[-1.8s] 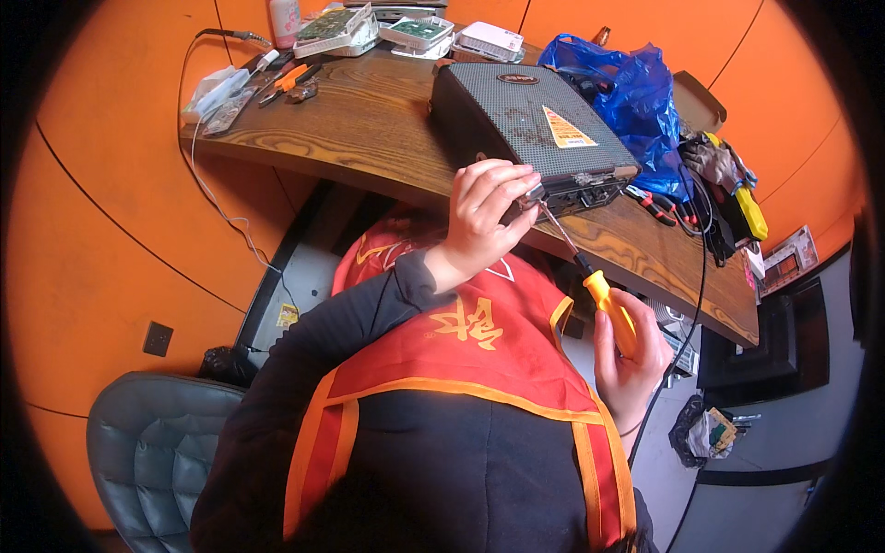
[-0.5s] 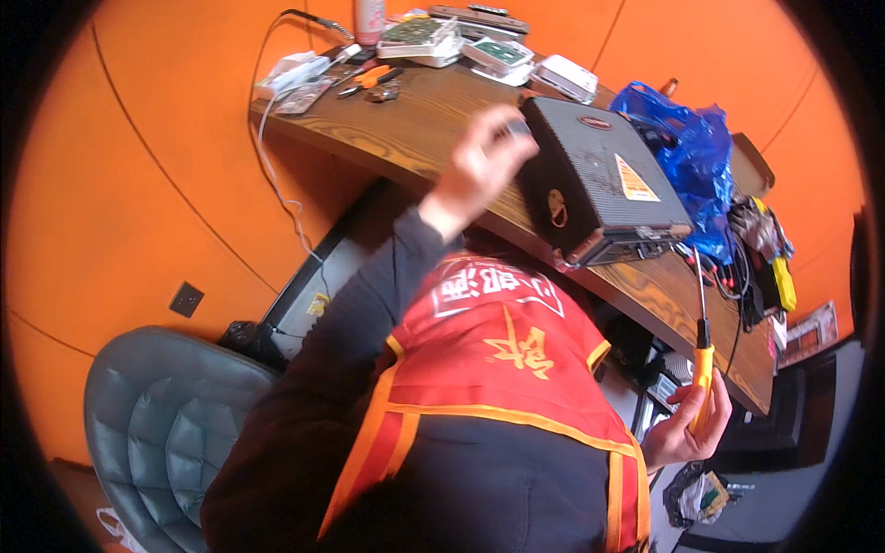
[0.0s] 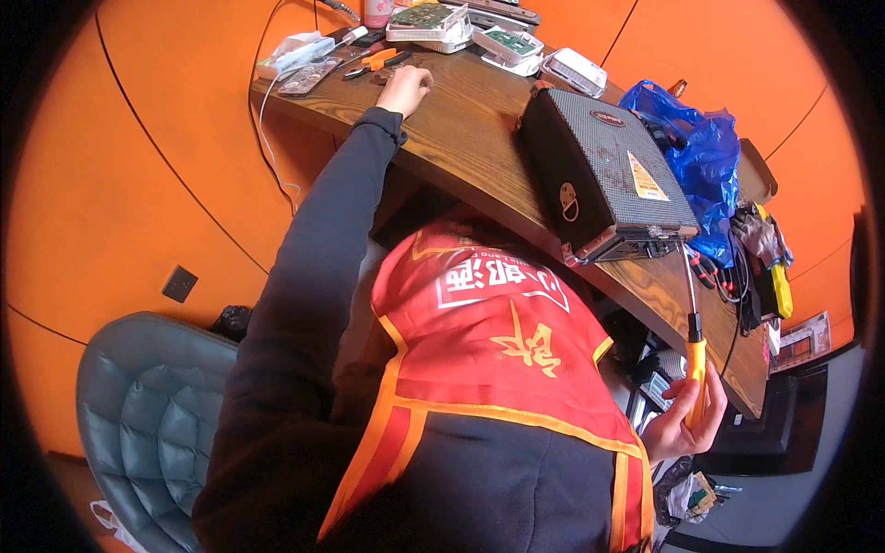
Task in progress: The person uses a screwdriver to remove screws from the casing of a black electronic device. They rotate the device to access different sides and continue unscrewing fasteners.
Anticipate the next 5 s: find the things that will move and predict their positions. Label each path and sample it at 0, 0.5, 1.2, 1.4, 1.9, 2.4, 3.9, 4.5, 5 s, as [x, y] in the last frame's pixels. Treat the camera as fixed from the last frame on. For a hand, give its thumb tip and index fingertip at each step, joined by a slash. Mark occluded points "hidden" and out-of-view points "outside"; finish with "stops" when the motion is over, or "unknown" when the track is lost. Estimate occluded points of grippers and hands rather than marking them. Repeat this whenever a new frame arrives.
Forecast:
yellow-handled screwdriver: [696, 348] [670, 336] [607, 334] [608, 331] [606, 331] [603, 330] [614, 325] stops
metal corner protector: [465, 95] [428, 86] stops
left hand: [425, 89]/[427, 84] [420, 90]/[427, 84] [543, 207]/[549, 183] [563, 269]/[578, 237] [554, 266]/[574, 224] [553, 265]/[574, 227] [596, 275]/[600, 285] [553, 262]/[559, 266] [568, 256]/[569, 255]
right hand: [694, 380]/[710, 364] [671, 369]/[688, 352] [619, 352]/[616, 343] [619, 348]/[615, 339] [619, 348]/[614, 338] [620, 347]/[606, 344] [622, 356]/[631, 344] [609, 359]/[630, 337] [620, 353]/[641, 333]

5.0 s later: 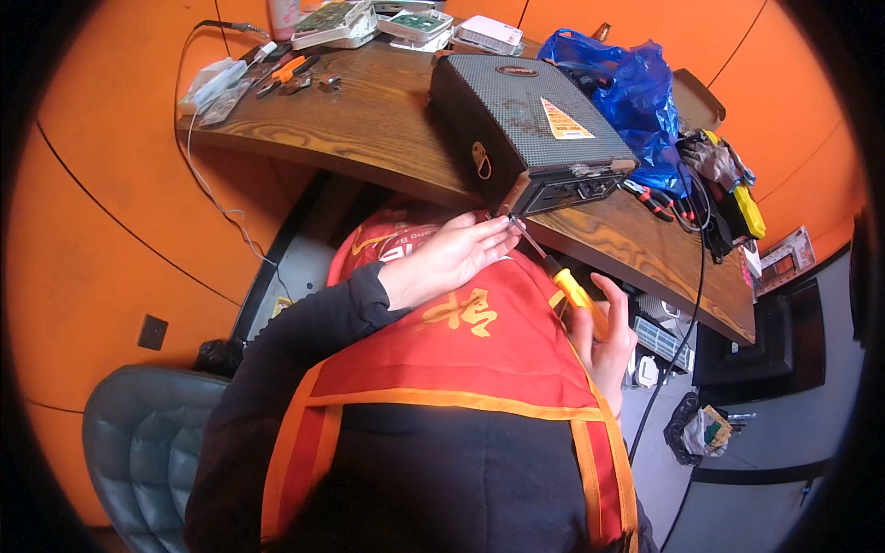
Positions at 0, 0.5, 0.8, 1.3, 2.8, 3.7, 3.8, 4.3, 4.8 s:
yellow-handled screwdriver: [563, 278] [561, 279] [563, 279] [562, 281] [562, 281] [564, 280] [564, 280] [564, 288] [548, 292]
metal corner protector: [510, 221] [511, 224] [511, 225] [510, 224] [512, 224] [512, 225] [512, 224] [512, 230] [480, 240]
left hand: [501, 218]/[503, 217] [500, 221]/[504, 218] [500, 220]/[503, 217] [500, 220]/[501, 218] [502, 222]/[502, 220] [503, 224]/[496, 221] [504, 225]/[499, 222] [504, 226]/[510, 221] [472, 227]/[484, 228]
right hand: [576, 306]/[593, 280] [573, 310]/[596, 277] [574, 305]/[590, 285] [570, 315]/[579, 294] [567, 313]/[579, 291] [571, 311]/[589, 295] [570, 313]/[587, 295] [570, 313]/[584, 304] [559, 313]/[571, 304]

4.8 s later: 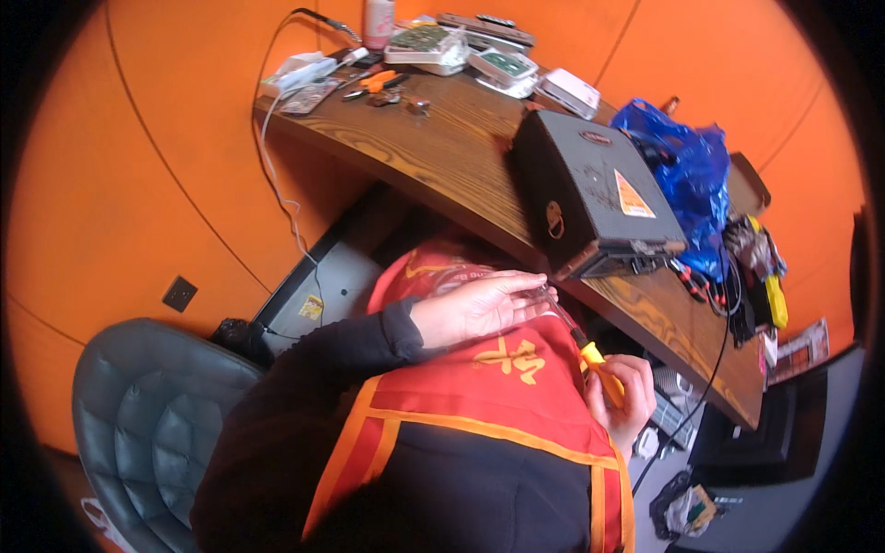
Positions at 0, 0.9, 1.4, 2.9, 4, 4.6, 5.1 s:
yellow-handled screwdriver: [589, 351] [564, 299] hidden [576, 349] [679, 331] [662, 334] [619, 325]
black portable speaker: [595, 194] [595, 194] [595, 194] [595, 194] [591, 207] [588, 214] [569, 199]
metal corner protector: [542, 293] [419, 113] [419, 101] stops
left hand: [531, 277]/[541, 281] [422, 124]/[416, 111] [415, 114]/[418, 94] [532, 318]/[551, 307] [526, 280]/[562, 275] [481, 281]/[516, 261] [455, 250]/[484, 214]
right hand: [594, 372]/[607, 366] [573, 325]/[583, 317] unknown

